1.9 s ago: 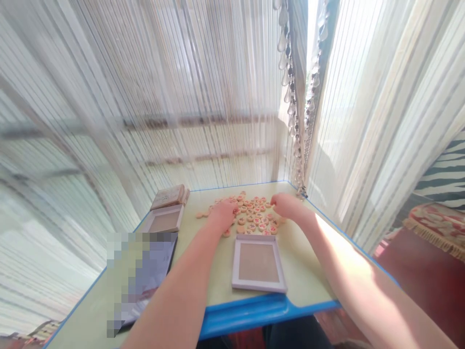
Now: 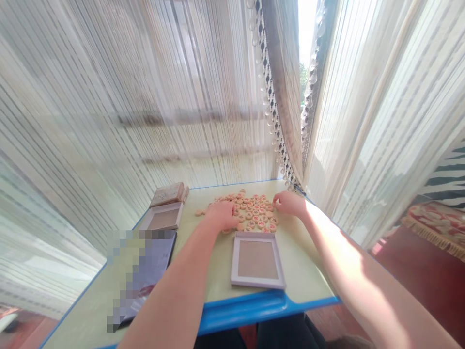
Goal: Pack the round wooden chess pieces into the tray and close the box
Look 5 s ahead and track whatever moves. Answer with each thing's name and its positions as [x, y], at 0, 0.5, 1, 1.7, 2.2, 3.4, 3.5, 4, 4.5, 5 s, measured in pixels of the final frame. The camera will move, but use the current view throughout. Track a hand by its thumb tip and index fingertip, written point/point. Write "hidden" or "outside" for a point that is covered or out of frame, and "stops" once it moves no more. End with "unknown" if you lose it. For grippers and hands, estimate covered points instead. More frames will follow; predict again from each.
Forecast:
left hand: [234, 221]/[233, 217] [236, 215]/[233, 218] [229, 214]/[232, 217] [219, 223]/[221, 222] [229, 220]/[227, 225] unknown
right hand: [276, 205]/[274, 203] [277, 203]/[277, 206] [269, 216]/[269, 214] [272, 218]/[272, 217] [277, 220]/[267, 217] [243, 224]/[244, 221] [243, 224]/[246, 222] [244, 222]/[241, 224] [248, 220]/[245, 222] [249, 218]/[247, 222]

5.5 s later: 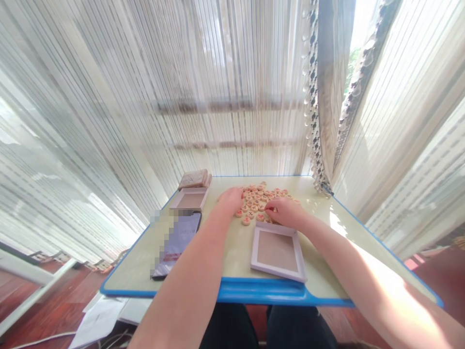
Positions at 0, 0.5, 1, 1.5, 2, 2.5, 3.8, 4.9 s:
left hand: [240, 202]/[242, 203] [234, 196]/[238, 196] [230, 200]/[232, 197] [237, 201]/[240, 199] [237, 197]/[234, 200] [231, 208]/[230, 205] [242, 193]/[246, 192] [244, 195]/[242, 196]
right hand: [270, 211]/[266, 215] [267, 211]/[266, 216] [267, 211]/[264, 216] [266, 211]/[264, 216] [267, 211]/[265, 217] [268, 211]/[265, 216] [278, 195]/[274, 184] [269, 212]/[266, 217]

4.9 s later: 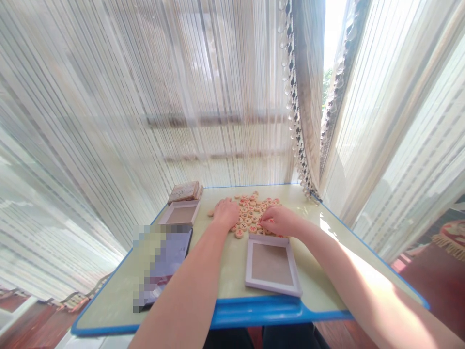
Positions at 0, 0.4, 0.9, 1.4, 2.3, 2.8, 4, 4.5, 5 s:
shallow white tray with brown bottom: [271, 264] [271, 264] [270, 264] [262, 263] [256, 251] [266, 256] [272, 259] stops
round wooden chess piece: hidden hidden hidden hidden [247, 207] [251, 245] [251, 240] stops
left hand: [237, 207]/[235, 207] [241, 203]/[240, 207] [252, 245]/[251, 243] [242, 237]/[243, 235] [234, 233]/[232, 236] [240, 232]/[239, 237] [248, 236]/[247, 240] [246, 235]/[246, 238] [239, 205]/[240, 210]
right hand: [262, 224]/[260, 229] [261, 223]/[259, 224] [263, 220]/[259, 221] [262, 207]/[258, 207] [248, 213]/[245, 207] [252, 247]/[250, 247] [252, 245]/[251, 243] [251, 244]/[253, 242] [251, 238]/[253, 232]

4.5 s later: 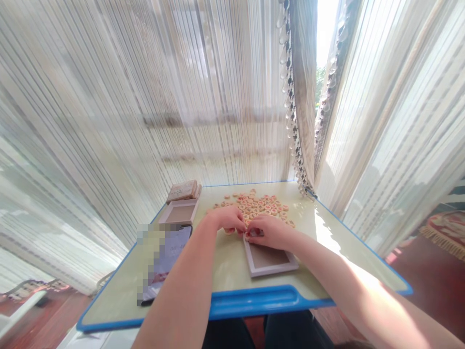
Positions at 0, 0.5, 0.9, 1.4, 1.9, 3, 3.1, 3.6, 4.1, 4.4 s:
round wooden chess piece: hidden hidden hidden hidden hidden [256, 203] [258, 206] [258, 211] [256, 212] [254, 221]
left hand: [244, 231]/[244, 234] [238, 203]/[238, 208] [246, 202]/[244, 195] [242, 203]/[237, 201] [242, 205]/[241, 207] [256, 207]/[255, 202] [259, 211]/[260, 205] [258, 214]/[258, 214] [254, 214]/[254, 218] [241, 206]/[241, 210]
right hand: [249, 240]/[251, 237] [250, 234]/[251, 228] [257, 209]/[267, 220] [259, 209]/[272, 222] [260, 211]/[274, 221] [261, 215]/[255, 208] [260, 215]/[255, 207] [257, 215]/[259, 210] [258, 217]/[256, 211] [255, 223]/[255, 220]

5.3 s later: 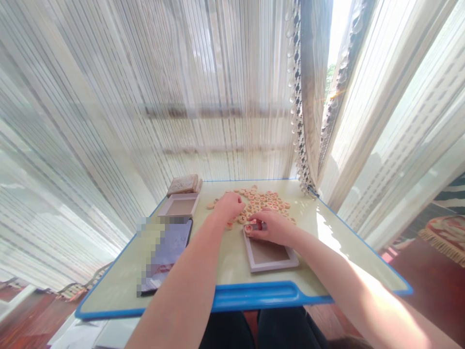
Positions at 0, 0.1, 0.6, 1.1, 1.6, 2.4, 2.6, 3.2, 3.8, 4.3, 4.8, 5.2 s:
round wooden chess piece: hidden hidden hidden hidden hidden [264, 205] [268, 210] [262, 242] [257, 240] [252, 241] [251, 241] [253, 244]
left hand: [240, 205]/[240, 209] [239, 202]/[240, 205] [250, 200]/[249, 199] [239, 204]/[242, 205] [242, 203]/[242, 202] [262, 206]/[262, 203] [252, 208]/[250, 211] [243, 225]/[240, 227] [243, 226]/[244, 228] stops
right hand: [250, 234]/[249, 225] [252, 228]/[249, 218] [265, 202]/[263, 207] [264, 204]/[270, 215] [269, 200]/[271, 211] [261, 210]/[259, 204] [264, 212]/[263, 209] [262, 242]/[266, 242] [259, 242]/[263, 241] [257, 243]/[256, 241] [259, 239]/[254, 236] [251, 232]/[249, 229]

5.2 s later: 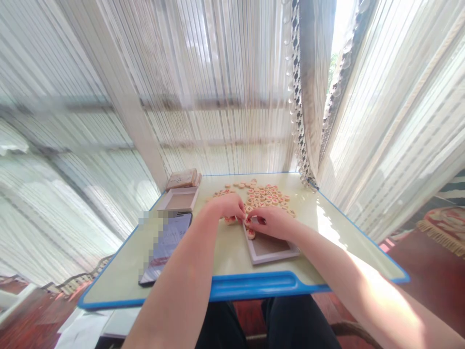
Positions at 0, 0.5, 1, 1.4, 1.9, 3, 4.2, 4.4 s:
right hand: [250, 225]/[248, 222] [250, 223]/[250, 223] [251, 221]/[255, 224] [253, 225]/[249, 223] [264, 225]/[263, 226] [252, 231]/[246, 228] [251, 225]/[248, 226] [251, 227]/[249, 227]

